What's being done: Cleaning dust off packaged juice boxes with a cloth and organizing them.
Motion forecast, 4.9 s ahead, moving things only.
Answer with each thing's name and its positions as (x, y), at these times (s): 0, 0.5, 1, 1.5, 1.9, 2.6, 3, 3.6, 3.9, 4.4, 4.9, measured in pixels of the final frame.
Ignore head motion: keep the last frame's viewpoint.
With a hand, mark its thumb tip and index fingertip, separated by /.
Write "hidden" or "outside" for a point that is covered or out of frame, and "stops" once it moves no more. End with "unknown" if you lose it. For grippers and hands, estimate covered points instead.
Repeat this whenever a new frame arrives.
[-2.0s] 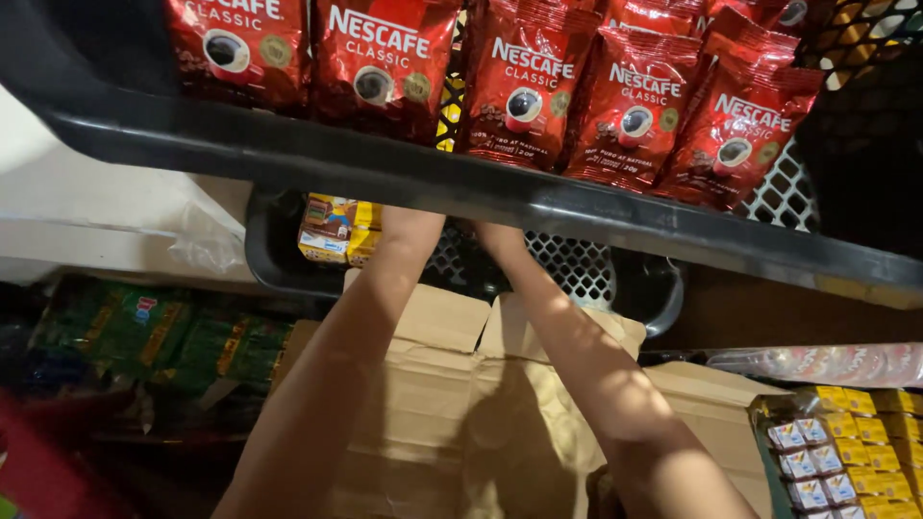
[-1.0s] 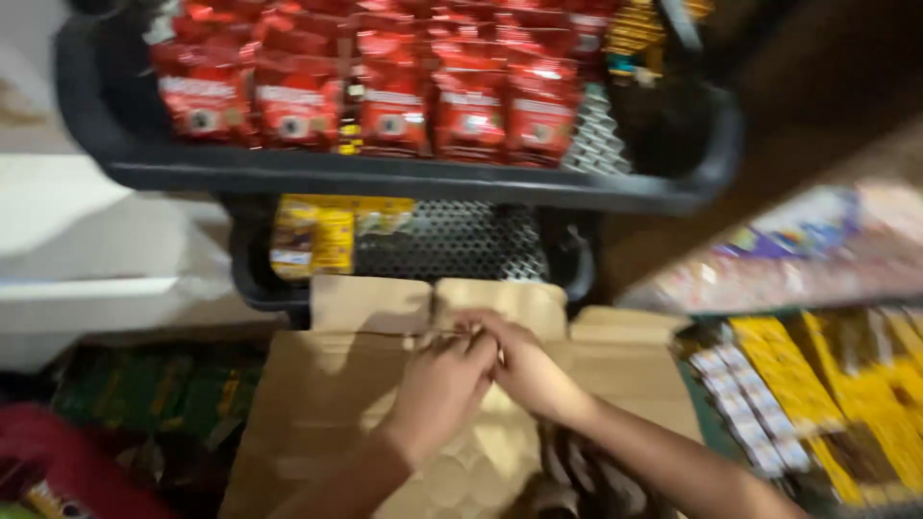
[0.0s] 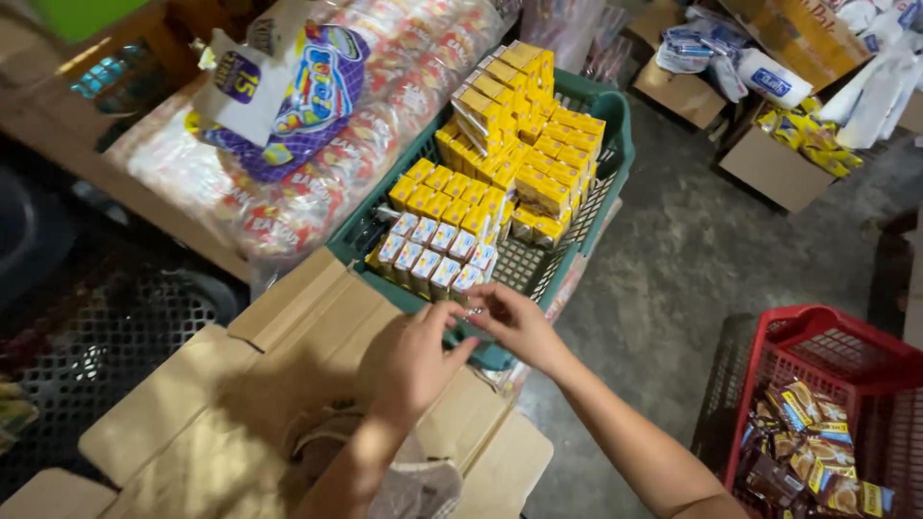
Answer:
yellow juice box multipack: (447, 199) (447, 199) (447, 199) (447, 199) (433, 188) (440, 188) (442, 187) (461, 200) (405, 298) outside outside
left hand: (472, 347)/(460, 321) (437, 299)/(411, 258) (458, 267)/(437, 236) (463, 272)/(447, 242) (468, 287)/(455, 260) (471, 285)/(457, 258) (464, 275)/(445, 246) (438, 259)/(373, 188) (380, 369)/(274, 265) outside outside
right hand: (475, 322)/(469, 294) (486, 228)/(505, 220) (466, 193)/(498, 211) (461, 202)/(503, 210) (464, 181)/(508, 188) (456, 185)/(493, 193) (470, 171)/(476, 191) (524, 187)/(514, 198) (515, 285)/(488, 274) (232, 470)/(229, 481) (226, 498)/(243, 512)

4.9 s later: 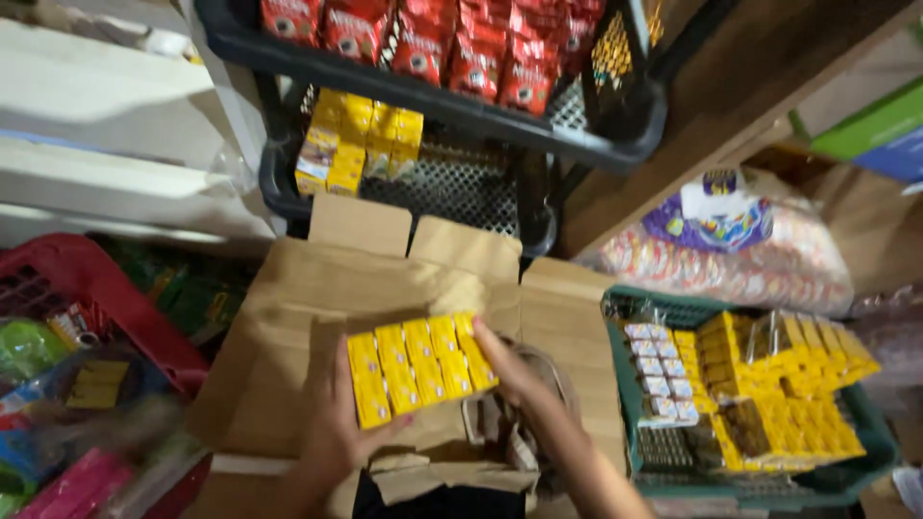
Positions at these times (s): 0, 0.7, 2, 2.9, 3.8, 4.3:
yellow juice box multipack: (421, 368) (419, 409) (396, 407) (440, 362) (401, 410) (455, 345)
gray-brown cleaning cloth: (522, 408) (522, 408) (500, 398) (464, 413) (502, 394) (460, 400)
left hand: (406, 419)/(347, 339) (405, 464)/(340, 383) (396, 463)/(351, 381) (389, 476)/(355, 398) (399, 467)/(356, 384) (375, 441)/(365, 380)
right hand: (477, 325)/(451, 340) (483, 371)/(470, 361) (450, 373)/(447, 350) (454, 373)/(463, 358) (457, 375)/(449, 351) (387, 426)/(374, 401)

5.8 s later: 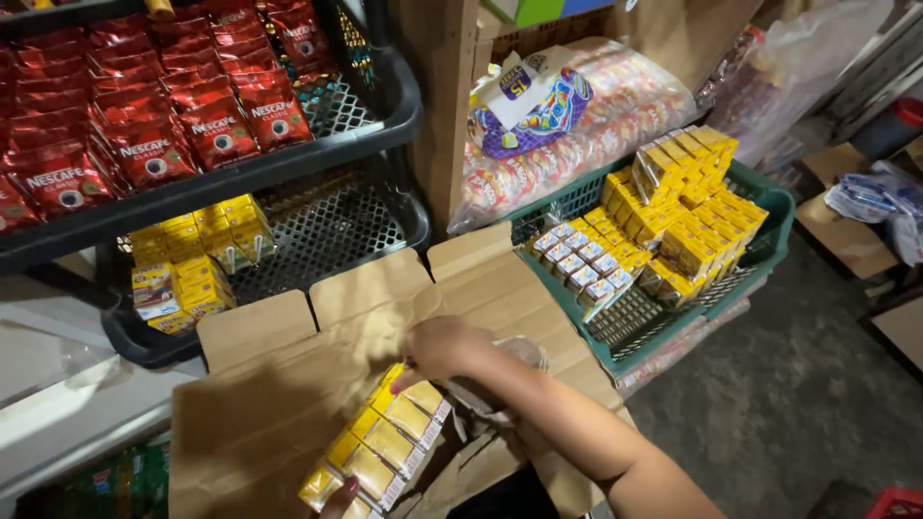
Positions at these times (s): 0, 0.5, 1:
gray-brown cleaning cloth: (493, 378) (414, 390) (415, 375)
right hand: (397, 393)/(422, 367) (329, 436)/(313, 393) (351, 404)/(326, 384)

